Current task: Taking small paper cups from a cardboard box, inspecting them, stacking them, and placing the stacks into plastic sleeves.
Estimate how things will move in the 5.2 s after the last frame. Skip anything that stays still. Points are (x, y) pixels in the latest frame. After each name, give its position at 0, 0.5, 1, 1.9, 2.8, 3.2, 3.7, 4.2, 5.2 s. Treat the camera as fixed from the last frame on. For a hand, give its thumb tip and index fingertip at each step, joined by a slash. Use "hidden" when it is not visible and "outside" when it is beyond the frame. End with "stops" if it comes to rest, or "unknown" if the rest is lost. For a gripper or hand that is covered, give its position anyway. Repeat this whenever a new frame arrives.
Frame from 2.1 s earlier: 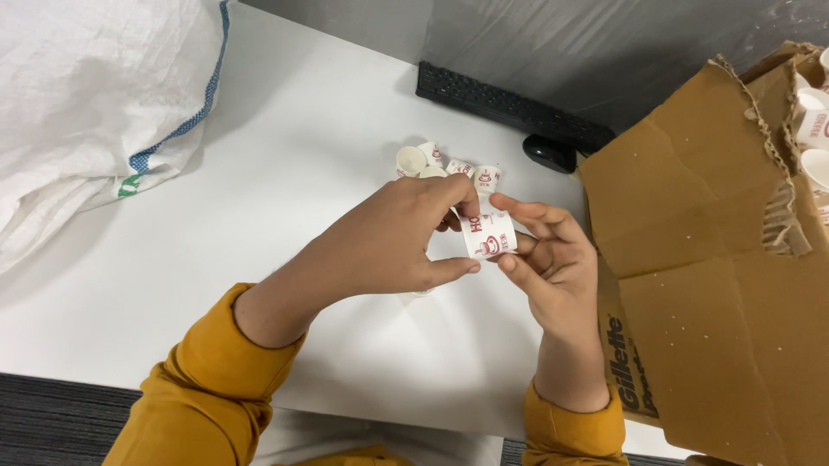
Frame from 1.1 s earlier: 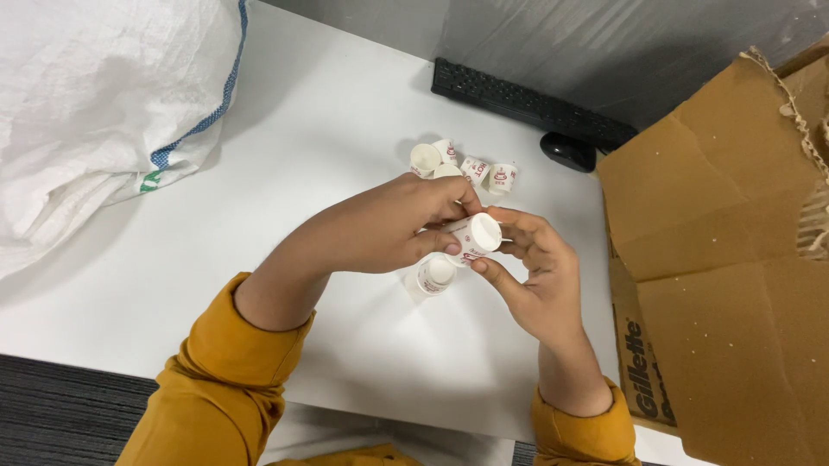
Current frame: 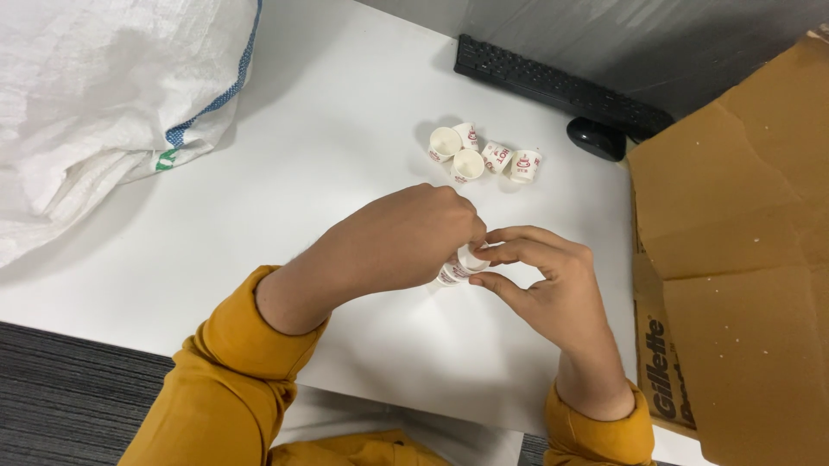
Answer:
small white paper cup with red print: (470, 258) (468, 257) (460, 264) (472, 274) (461, 281) stops
small white paper cup with red print: (525, 164) (525, 164) (525, 164) (525, 164) (525, 164) (533, 167) (518, 248) (525, 247) (529, 245)
left hand: (433, 246)/(447, 253) (442, 247)/(447, 253) (447, 247)/(446, 253) (455, 270)/(444, 269) (480, 223)/(466, 184) (481, 209)/(467, 173) (486, 248)/(544, 207) (481, 238)/(504, 220) (497, 249)/(529, 210)
right hand: (473, 279)/(479, 254) (469, 273)/(483, 253) (463, 284)/(470, 262) (473, 287)/(471, 269) (497, 208)/(512, 171) (501, 210)/(523, 181) (544, 305)/(532, 271) (519, 268)/(538, 225) (519, 264)/(557, 225)

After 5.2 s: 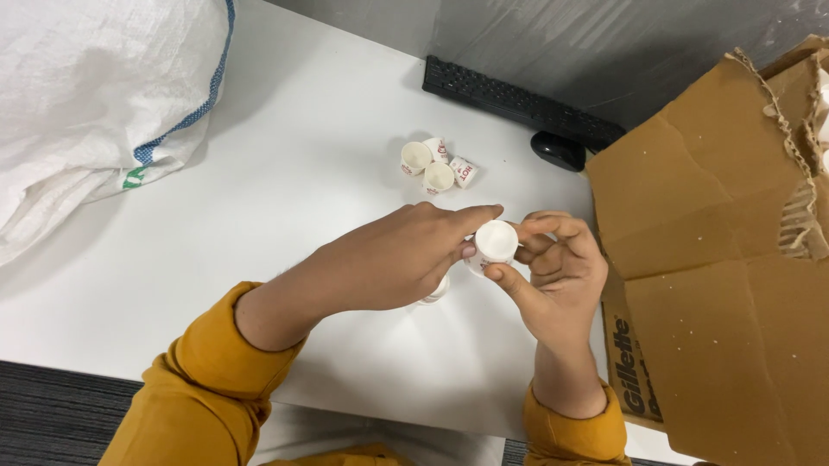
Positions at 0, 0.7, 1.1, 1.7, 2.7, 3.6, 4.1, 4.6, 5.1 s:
small white paper cup with red print: (492, 246) (463, 260) (449, 269) (438, 283) (438, 284) (438, 284) (438, 284) hidden hidden
small white paper cup with red print: (462, 171) (462, 171) (462, 171) (462, 171) (467, 173) (482, 217) (473, 244) (445, 271) (433, 274)
left hand: (468, 255)/(496, 218) (454, 254)/(455, 247) (438, 272)/(439, 262) (424, 277)/(426, 275) (462, 247)/(465, 207) (468, 222)/(480, 191) (458, 254)/(468, 227) (435, 278)/(434, 268) (419, 269)/(429, 269)
right hand: (490, 269)/(522, 231) (449, 286)/(464, 229) (438, 299)/(453, 246) (420, 310)/(429, 268) (481, 190)/(468, 168) (482, 247)/(490, 219) (479, 266)/(481, 244) (453, 302)/(455, 282) (445, 302)/(444, 283)

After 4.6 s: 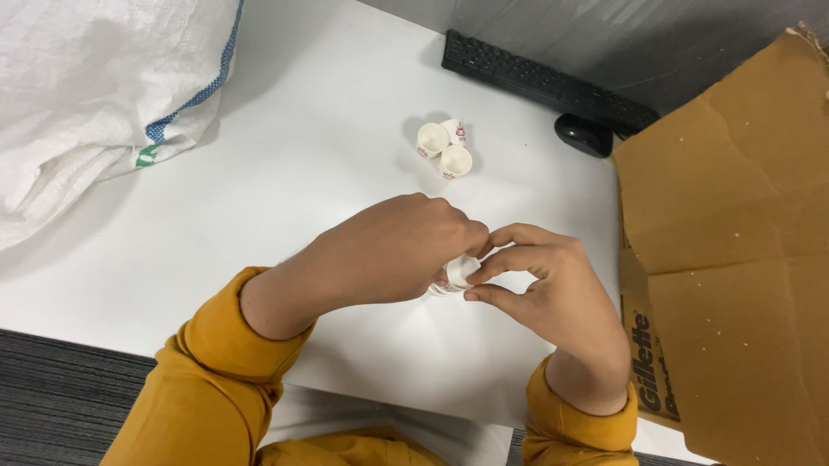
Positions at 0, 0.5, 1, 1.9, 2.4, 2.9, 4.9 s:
stack of nested paper cups: (443, 285) (443, 285) (443, 285) (438, 270) (449, 257) (448, 259) (458, 245)
large white woven sack: (104, 84) (104, 84) (104, 84) (104, 84) (34, 28) outside (55, 56)
left hand: (450, 272)/(449, 263) (434, 262)/(444, 262) (444, 268)/(433, 271) (383, 220)/(389, 179) (41, 198)/(26, 178) outside unknown
right hand: (468, 297)/(470, 277) (459, 296)/(459, 277) (449, 287)/(456, 271) (417, 287)/(419, 256) (420, 273)/(429, 240) (421, 274)/(429, 239) (424, 260)/(437, 229)

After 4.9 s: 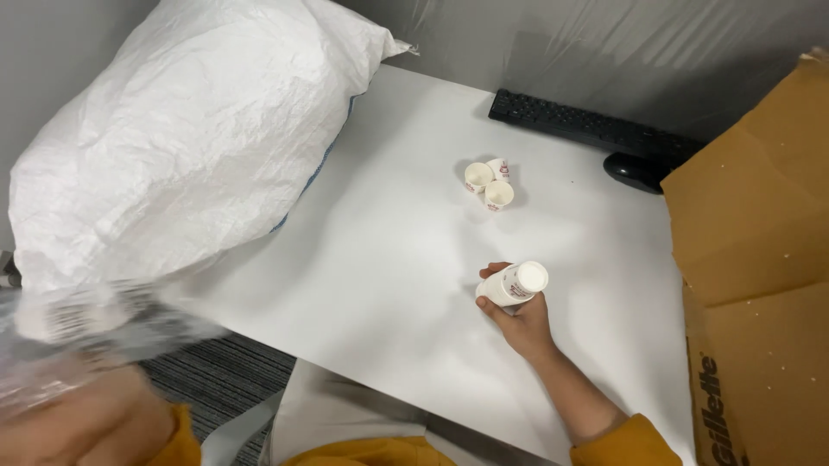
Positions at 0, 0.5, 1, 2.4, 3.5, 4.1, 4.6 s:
stack of nested paper cups: (510, 285) (535, 292) (564, 275) (526, 296) (542, 281) (530, 293) (528, 294)
clear plastic sleeve with black print: hidden (461, 211) (485, 236) (520, 225) (445, 237) (429, 240) (428, 239)
right hand: (479, 300)/(491, 271) (499, 317)/(506, 271) (530, 296)/(543, 253) (504, 330)/(494, 274) (520, 315)/(517, 266) (513, 330)/(504, 286) (510, 330)/(500, 288)

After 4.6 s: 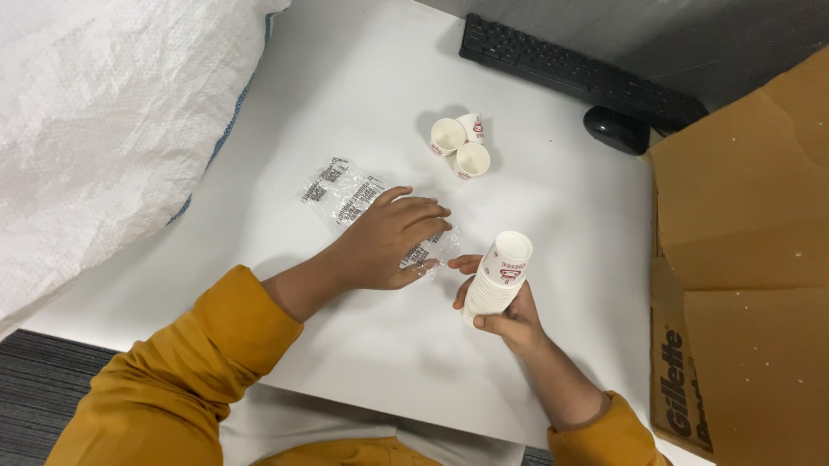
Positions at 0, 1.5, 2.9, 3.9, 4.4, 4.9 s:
stack of nested paper cups: (497, 278) (471, 261) (458, 267) (452, 258) (444, 267) (451, 267)
clear plastic sleeve with black print: (378, 215) (372, 179) (392, 197) (405, 198) (423, 210) (445, 251)
left hand: (429, 267)/(445, 230) (422, 230)/(420, 225) (419, 232)/(432, 210) (433, 249)/(442, 229) (442, 278)/(454, 240) (461, 332)/(470, 264)
right hand: (477, 321)/(466, 270) (463, 294)/(475, 246) (450, 299)/(471, 248) (451, 303)/(474, 248) (457, 305)/(491, 241) (441, 309)/(478, 248)

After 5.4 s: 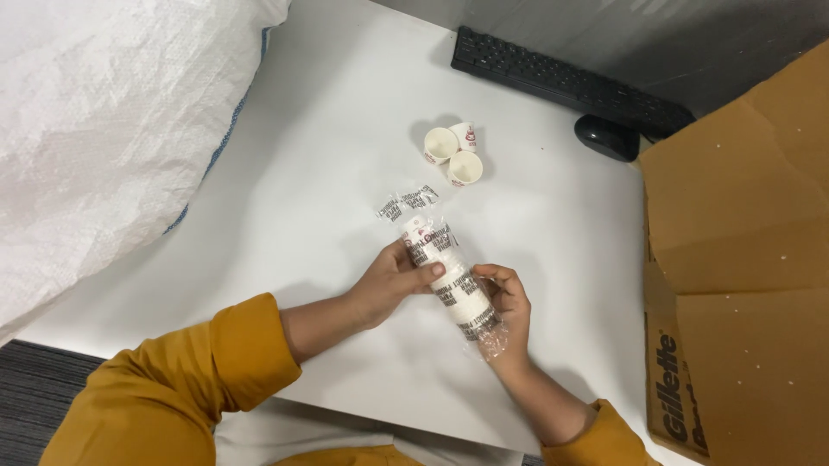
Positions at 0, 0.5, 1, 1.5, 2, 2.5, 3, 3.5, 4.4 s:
stack of nested paper cups: (448, 276) (433, 257) (428, 252) (426, 255) (442, 281) (451, 271) (467, 296) (470, 285) (439, 261)
clear plastic sleeve with black print: (443, 269) (438, 266) (424, 249) (421, 251) (437, 276) (449, 264) (472, 294) (472, 285) (442, 260)
left hand: (440, 267)/(441, 247) (441, 270)/(440, 254) (433, 264)/(440, 248) (434, 275)/(437, 251) (448, 313)/(457, 270) (452, 324)/(413, 225) (433, 302)/(452, 269) (428, 285)/(440, 254) (427, 272)/(414, 237)
right hand: (455, 307)/(477, 271) (474, 297)/(489, 297) (462, 318)/(469, 306) (474, 305)/(478, 293) (455, 299)/(495, 283) (456, 302)/(481, 297) (502, 323)/(503, 292) (519, 287)/(519, 258) (473, 290)/(501, 245)

